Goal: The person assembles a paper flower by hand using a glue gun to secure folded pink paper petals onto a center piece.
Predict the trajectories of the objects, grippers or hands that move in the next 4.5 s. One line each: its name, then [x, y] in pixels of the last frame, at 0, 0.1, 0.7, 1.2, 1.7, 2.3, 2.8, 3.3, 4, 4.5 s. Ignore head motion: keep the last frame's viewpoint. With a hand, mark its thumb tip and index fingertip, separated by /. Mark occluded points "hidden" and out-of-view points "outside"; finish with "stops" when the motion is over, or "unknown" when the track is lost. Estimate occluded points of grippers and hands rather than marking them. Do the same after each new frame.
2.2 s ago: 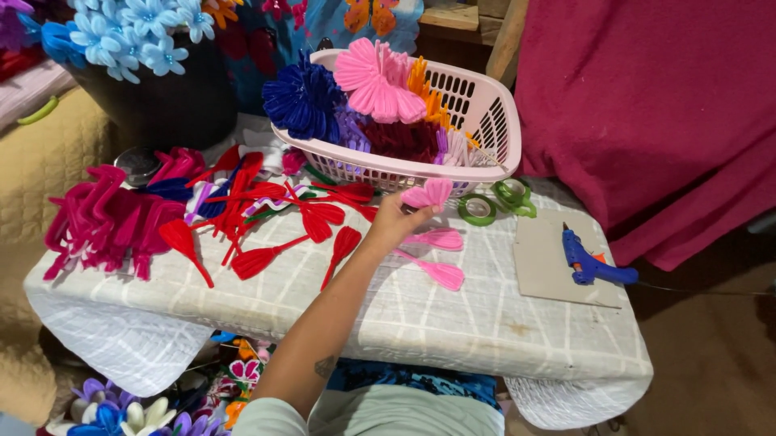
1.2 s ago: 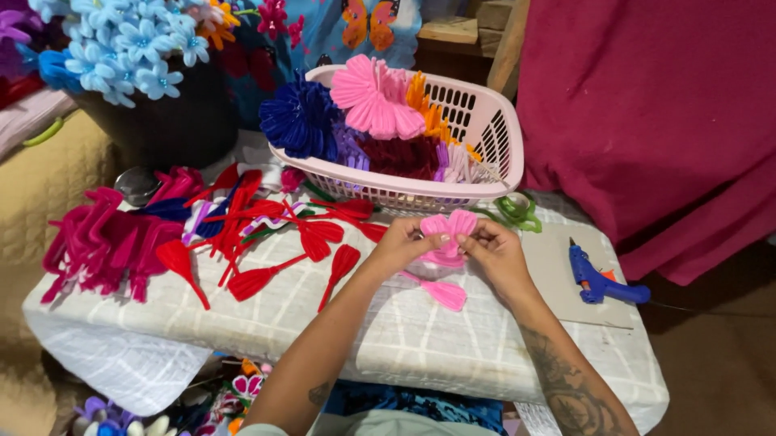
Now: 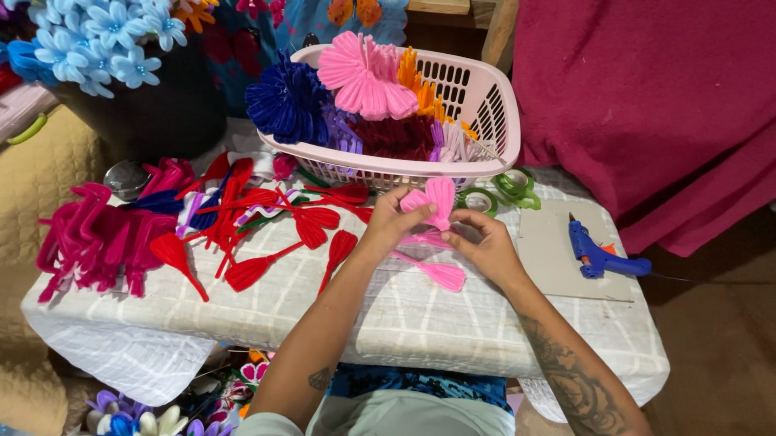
pink petal flower assembly: [432, 201] [426, 197] [423, 196] [423, 196] [424, 196] [425, 197] [434, 212] [441, 221] [460, 234] [490, 245]
blue glue gun: [593, 254] [593, 254] [593, 254] [593, 254] [593, 254] [593, 254] [593, 254] [595, 254] [610, 216] [588, 219]
left hand: [440, 210]/[432, 201] [438, 208]/[429, 199] [432, 200]/[422, 194] [432, 202]/[423, 196] [431, 201]/[423, 195] [437, 211]/[426, 186] [443, 217]/[438, 198] [444, 219]/[438, 200] [458, 229]/[457, 214] [486, 232]/[489, 221]
right hand: [441, 237]/[445, 217] [443, 232]/[444, 214] [451, 224]/[454, 216] [459, 215]/[460, 202] [460, 213]/[463, 202] [460, 216]/[469, 208] [535, 233]/[523, 214] [623, 279]/[601, 242] [594, 239]/[582, 235] [578, 235]/[573, 251]

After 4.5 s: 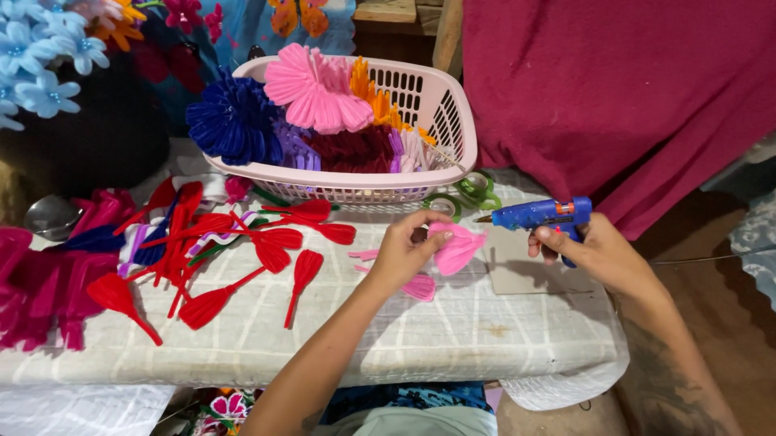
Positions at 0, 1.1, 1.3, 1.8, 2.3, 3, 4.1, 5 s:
pink petal flower assembly: [455, 246] [443, 239] stops
blue glue gun: [543, 216] [528, 220] [525, 218] [525, 218] [529, 218] [533, 219] [540, 219] [563, 221]
left hand: [450, 234]/[452, 223] [451, 242]/[444, 235] [451, 242]/[443, 236] [451, 242]/[443, 237] [451, 243]/[443, 238] [449, 243]/[443, 238] [448, 242]/[442, 238] [444, 238]/[437, 234]
right hand: [536, 229]/[533, 245] [523, 225]/[529, 255] [523, 224]/[529, 254] [521, 225]/[533, 255] [524, 223]/[534, 251] [528, 224]/[538, 252] [537, 225]/[547, 254] [554, 231]/[563, 225]

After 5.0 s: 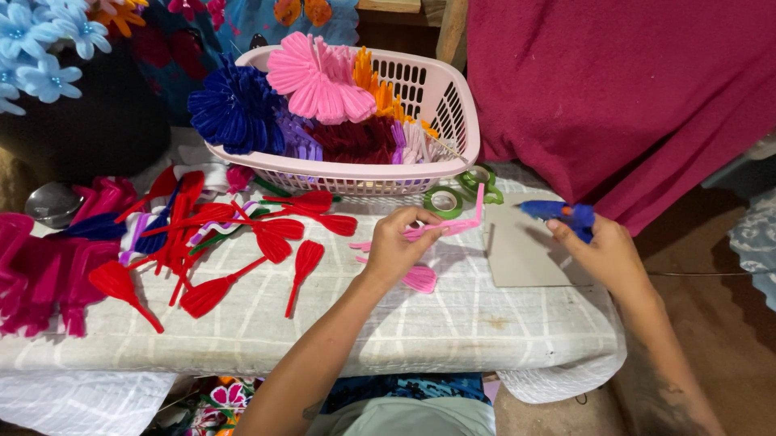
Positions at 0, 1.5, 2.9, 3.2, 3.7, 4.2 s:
pink petal flower assembly: [444, 226] [341, 208] [334, 203] [340, 205] [341, 204] [368, 220]
blue glue gun: [563, 214] [542, 249] stops
single pink petal: hidden [409, 257] [414, 248] [391, 232] [394, 223] [416, 211]
left hand: [444, 230]/[437, 227] [334, 193]/[334, 184] [323, 188]/[325, 178] [331, 191]/[332, 182] [338, 190]/[337, 180] [379, 213]/[375, 203]
right hand: [554, 225]/[563, 219] [415, 235]/[415, 230] [420, 252]/[405, 246] [396, 246]/[388, 228] [401, 238]/[399, 227] [417, 220]/[418, 213]

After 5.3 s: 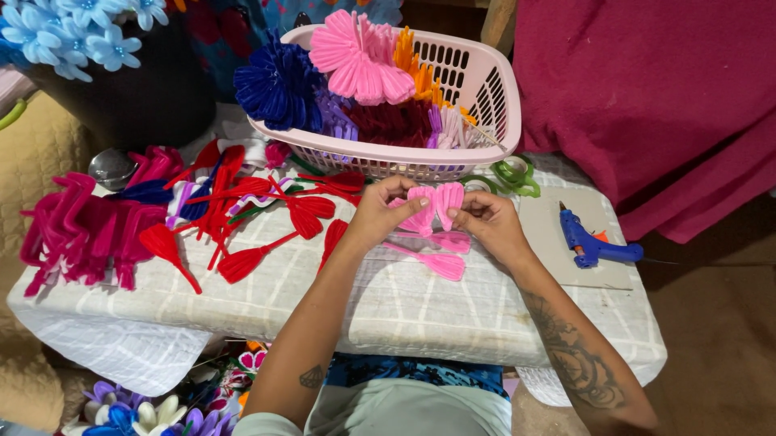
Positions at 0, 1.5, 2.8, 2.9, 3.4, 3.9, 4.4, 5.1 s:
pink petal flower assembly: [417, 210] [422, 207] [432, 206] [435, 206] [431, 203] [435, 198] [439, 196] [439, 190]
single pink petal: [449, 202] [450, 202] [456, 200] [459, 200] [455, 199] [462, 195] [467, 193] [467, 188]
left hand: [427, 203]/[423, 193] [427, 202]/[422, 190] [432, 201]/[427, 188] [433, 200]/[428, 186] [434, 205]/[430, 183] [435, 212]/[428, 185] [438, 211]/[429, 182] [443, 212]/[431, 192]

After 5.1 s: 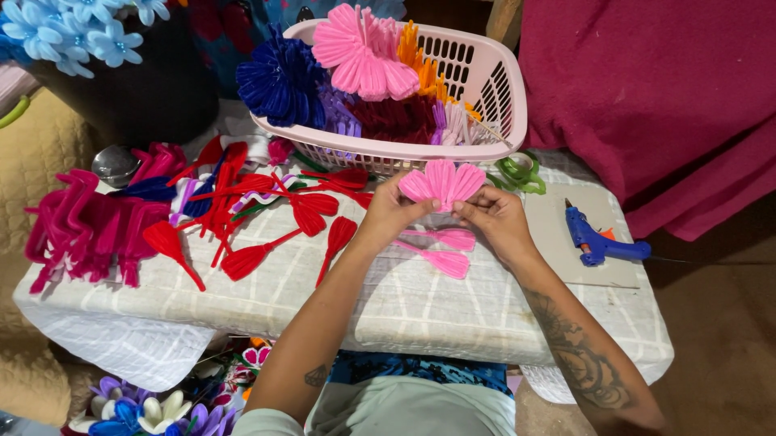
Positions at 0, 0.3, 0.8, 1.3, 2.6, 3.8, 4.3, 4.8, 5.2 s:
left hand: [443, 206]/[431, 186] [443, 208]/[430, 188] [443, 205]/[431, 189] [443, 206]/[431, 190] [441, 200]/[431, 187] [444, 200]/[433, 190] [448, 203]/[441, 192] stops

